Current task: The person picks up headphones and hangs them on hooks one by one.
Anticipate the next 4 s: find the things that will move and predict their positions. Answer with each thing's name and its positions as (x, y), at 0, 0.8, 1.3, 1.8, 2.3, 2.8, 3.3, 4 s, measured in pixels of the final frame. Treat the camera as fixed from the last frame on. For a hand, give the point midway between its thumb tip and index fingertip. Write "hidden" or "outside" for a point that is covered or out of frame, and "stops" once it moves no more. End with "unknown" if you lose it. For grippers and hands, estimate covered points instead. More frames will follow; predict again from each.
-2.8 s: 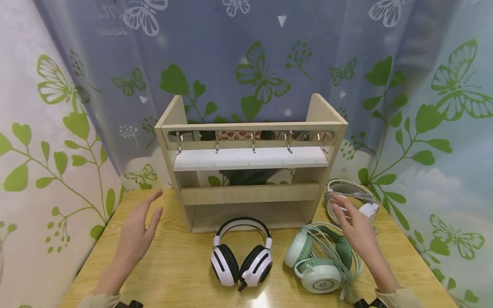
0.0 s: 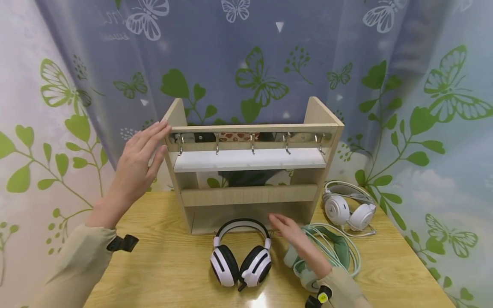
black and white headphones: (241, 255) (241, 255) (241, 255) (240, 256) (238, 260) (238, 263) stops
right hand: (269, 213) (261, 213) (260, 217) (258, 214) (255, 213) (253, 218) stops

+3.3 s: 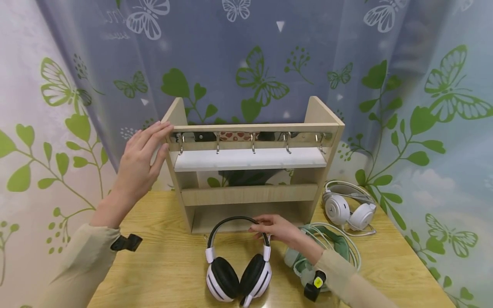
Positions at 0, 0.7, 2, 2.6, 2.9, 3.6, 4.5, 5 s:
black and white headphones: (239, 263) (239, 264) (238, 253) (237, 243) (237, 239) (235, 234) (230, 228) (226, 223)
right hand: (253, 219) (254, 219) (255, 213) (256, 206) (256, 202) (255, 198) (250, 191) (246, 186)

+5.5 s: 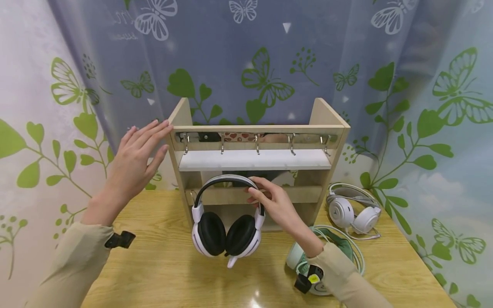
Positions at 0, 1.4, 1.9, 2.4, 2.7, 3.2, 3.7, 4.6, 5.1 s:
black and white headphones: (227, 221) (214, 213) (208, 213) (202, 213) (200, 212) (196, 208) (192, 203) (189, 196) (188, 195)
right hand: (248, 183) (233, 175) (227, 174) (221, 173) (219, 173) (216, 169) (212, 164) (207, 160) (206, 160)

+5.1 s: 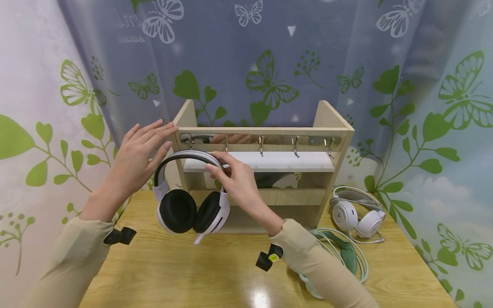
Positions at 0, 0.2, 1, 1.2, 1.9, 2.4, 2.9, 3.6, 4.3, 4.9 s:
right hand: (210, 161) (209, 161) (210, 161) (211, 161) (211, 159) (214, 159) (214, 160) (220, 163) (233, 164) (245, 167)

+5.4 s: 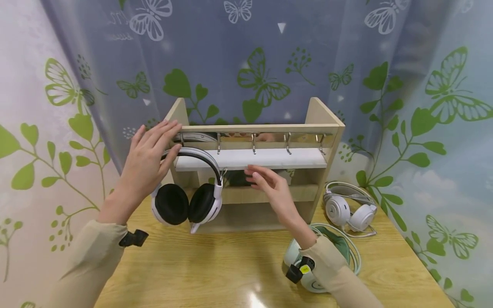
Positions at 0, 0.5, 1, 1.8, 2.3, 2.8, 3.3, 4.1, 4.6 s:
right hand: (251, 170) (266, 173) (283, 178) (296, 185) (302, 188) (311, 190) (320, 194) (332, 205) (339, 211)

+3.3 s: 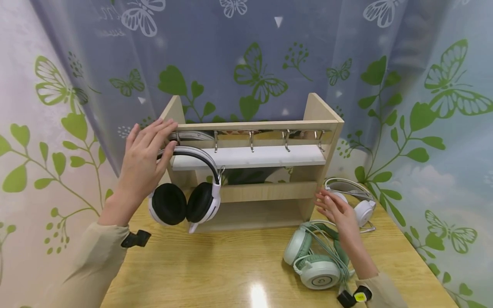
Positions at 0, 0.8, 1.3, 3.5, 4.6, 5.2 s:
right hand: (319, 191) (331, 203) (338, 208) (351, 235) stops

